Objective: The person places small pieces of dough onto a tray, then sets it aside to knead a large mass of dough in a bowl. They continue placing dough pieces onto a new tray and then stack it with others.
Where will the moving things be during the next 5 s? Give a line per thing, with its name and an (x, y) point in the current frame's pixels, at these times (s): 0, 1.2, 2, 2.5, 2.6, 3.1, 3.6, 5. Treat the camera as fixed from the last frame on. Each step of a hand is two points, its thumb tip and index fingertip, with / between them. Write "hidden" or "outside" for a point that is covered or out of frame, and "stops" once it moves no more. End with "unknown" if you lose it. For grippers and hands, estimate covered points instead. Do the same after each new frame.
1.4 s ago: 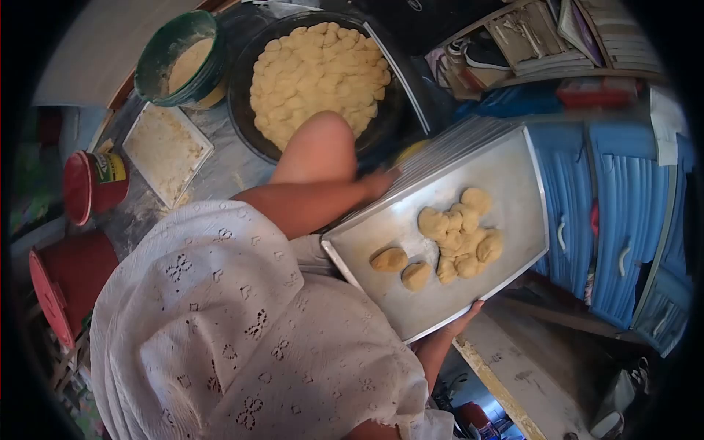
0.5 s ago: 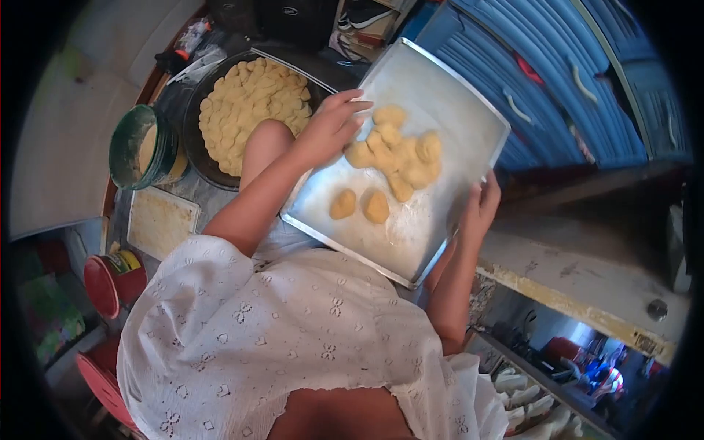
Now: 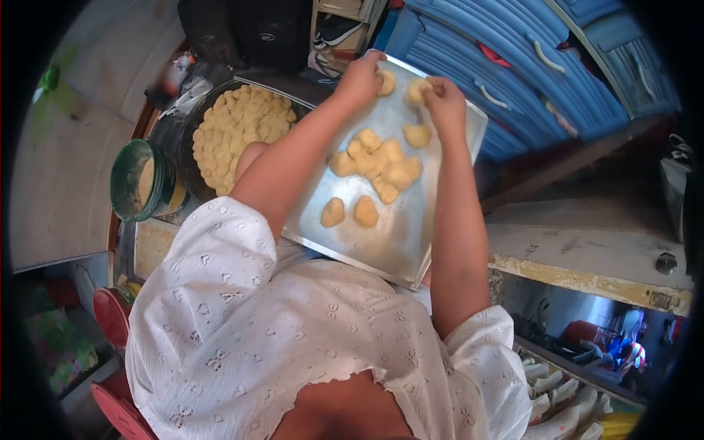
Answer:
dough piece: (418, 92) (438, 104) stops
dough piece: (417, 135) (422, 163) (449, 135) (463, 121) stops
dough piece: hidden hidden (373, 139) (380, 99) (379, 98) (380, 100) (380, 102) (375, 106)
dough piece: hidden hidden (392, 153) (402, 115) stops
dough piece: hidden (398, 176) (398, 176) (398, 176) (398, 176) (433, 134) stops
dough piece: (385, 190) (385, 190) (385, 190) (385, 190) (385, 190) (385, 190) (386, 190) (451, 149)
dough piece: hidden hidden hidden (376, 164) (376, 164) (376, 164) (376, 164) (392, 147)
left hand: (383, 76)/(383, 67) (417, 94)/(424, 83) (377, 141)/(373, 130) (374, 102)/(372, 90) (377, 92)/(374, 79) (404, 91)/(406, 77) (377, 108)/(383, 93) (359, 138)/(358, 125)
right hand: (423, 88)/(426, 80) (430, 160)/(430, 152) (443, 120)/(452, 112) (403, 118)/(413, 113) (408, 124)/(416, 116) (435, 130)/(447, 125) (384, 197)/(392, 177) (397, 160)/(403, 141)

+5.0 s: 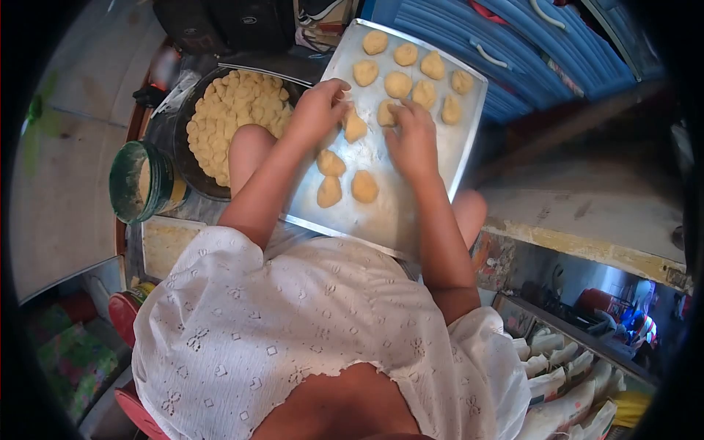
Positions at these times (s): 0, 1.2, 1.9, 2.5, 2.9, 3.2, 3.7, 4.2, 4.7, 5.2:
dough piece: (353, 123) hidden hidden hidden (353, 107) stops
dough piece: (364, 187) (364, 187) (410, 133) (411, 133) (417, 139) (415, 142) (410, 136) stops
dough piece: (329, 191) (329, 191) (329, 191) (350, 192) (439, 146) stops
dough piece: (330, 163) (330, 163) (330, 163) (330, 163) (328, 165) (327, 167) (324, 169) (334, 153) (340, 146) (338, 144)
left hand: (350, 107)/(348, 94) (397, 94)/(407, 83) (375, 130)/(385, 106) (372, 124)/(383, 104) (407, 150)/(416, 138) (408, 150)/(419, 137) (261, 141)/(261, 129) (220, 159)/(216, 159) (238, 170)/(226, 163) (247, 164)/(227, 158)
right hand: (393, 127)/(397, 106) (417, 102)/(425, 80) (403, 141)/(416, 117) (354, 198)/(354, 169) (444, 150)/(450, 133) (440, 150)/(446, 134) (335, 182)/(316, 162) (350, 163)/(330, 150) (356, 153)/(340, 148) (355, 151)/(338, 146)

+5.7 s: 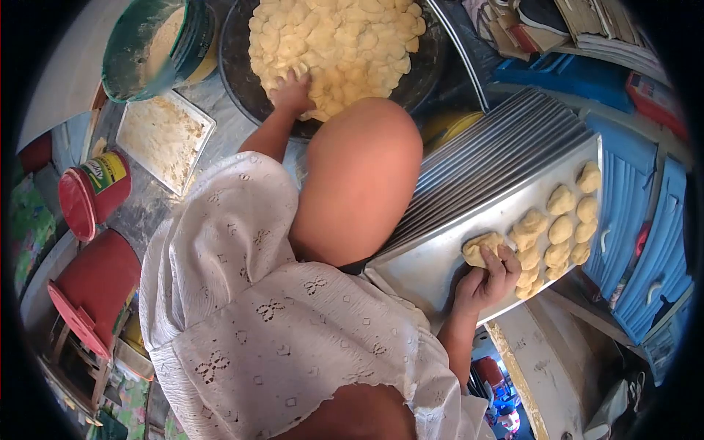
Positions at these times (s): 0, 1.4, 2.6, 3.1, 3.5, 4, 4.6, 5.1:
dough piece: hidden hidden (473, 302) (486, 287) (487, 276) hidden hidden (480, 276)
dough piece: hidden (473, 304) (494, 311) (497, 303) (494, 296) (488, 297) stops
dough piece: hidden hidden (501, 317) (498, 312) (496, 307) stops
left hand: (311, 109)/(310, 75) (461, 325)/(485, 307) (450, 311)/(469, 301) (472, 293)/(491, 288) (475, 285)/(486, 277) (471, 295)/(489, 294) (479, 296)/(500, 296) (516, 268)/(525, 265)
right hand: (486, 263)/(483, 248) (462, 323)/(479, 314) (501, 332)/(513, 328) (483, 305)/(503, 302) (478, 299)/(491, 295) (488, 315)/(503, 311) (507, 316)/(513, 310) (512, 299)/(532, 294)

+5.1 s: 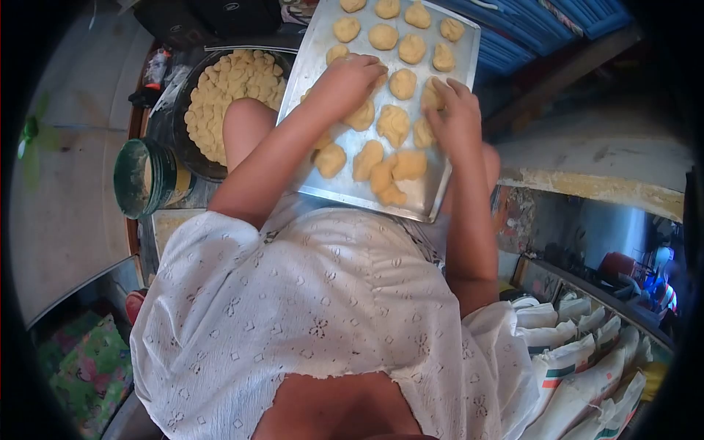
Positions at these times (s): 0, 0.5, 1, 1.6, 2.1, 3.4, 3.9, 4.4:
dough piece: (322, 141) (310, 139) (309, 133) (307, 136) (307, 136) (307, 136) (307, 136) (310, 148)
dough piece: (329, 161) (329, 161) (328, 160) (332, 158) (336, 156) (345, 155) (344, 162) (340, 164)
dough piece: (367, 159) (367, 159) (367, 159) (373, 163) hidden (379, 171) stops
dough piece: (409, 165) hidden hidden (408, 167) (410, 171) (411, 177) stops
dough piece: (386, 185) (378, 186) (385, 188) (391, 191) (434, 183) (431, 193) (436, 189) (440, 179)
left hand: (374, 81)/(384, 72) (304, 158)/(300, 137) (315, 164)/(319, 139) (358, 189)/(368, 165) (390, 188)/(407, 175) (346, 165)/(348, 141) (344, 178)/(339, 153) (312, 144)/(311, 119)
right hand: (428, 105)/(437, 82) (361, 198)/(373, 156) (364, 180)/(365, 161) (386, 206)/(401, 169) (429, 195)/(445, 166) (418, 190)/(428, 169) (422, 181)/(432, 164) (426, 167)/(435, 150)

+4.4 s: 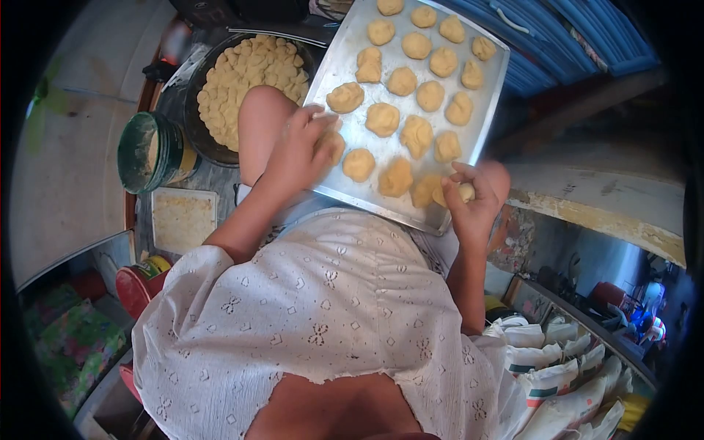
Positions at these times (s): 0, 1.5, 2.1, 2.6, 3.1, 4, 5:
metal baking tray: hidden hidden (269, 40) (278, 42) (259, 45) (185, 70) (406, 113)
dough piece: (455, 194) (223, 98) hidden hidden hidden hidden hidden
left hand: (334, 142)/(336, 117) (204, 85)/(219, 74) (267, 30)/(269, 38) (280, 27)/(282, 33) (223, 27)/(227, 31) (130, 172)/(117, 142) (298, 154)/(298, 157)
right hand: (445, 181)/(455, 165) (417, 112)/(449, 85) (450, 135)/(470, 115) (473, 144)/(481, 133) (503, 167)/(508, 159) (379, 98)/(356, 73) (485, 150)/(490, 139)

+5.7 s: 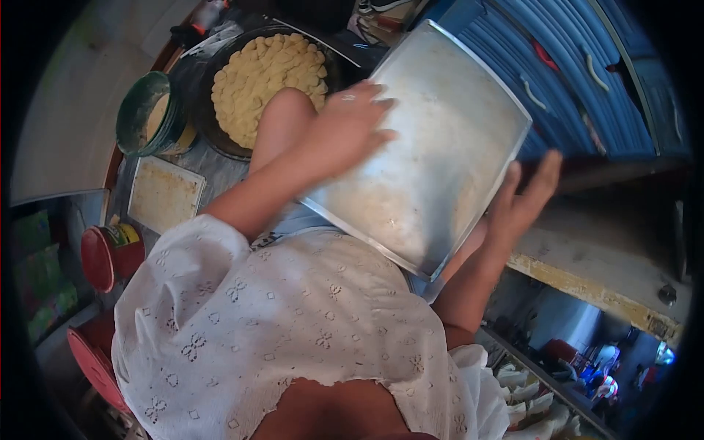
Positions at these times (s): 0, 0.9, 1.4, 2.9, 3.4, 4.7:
metal baking tray: (424, 154) (416, 150) (415, 142) (396, 118) stops
left hand: (391, 136)/(391, 101) (334, 138)/(334, 124) (353, 154)/(341, 118) (272, 122)/(264, 109) (281, 134)/(271, 123) (294, 143)/(278, 121)
right hand: (514, 162)/(552, 151) (487, 199)/(476, 192) (500, 187)/(526, 187) (416, 96)/(443, 77) stops

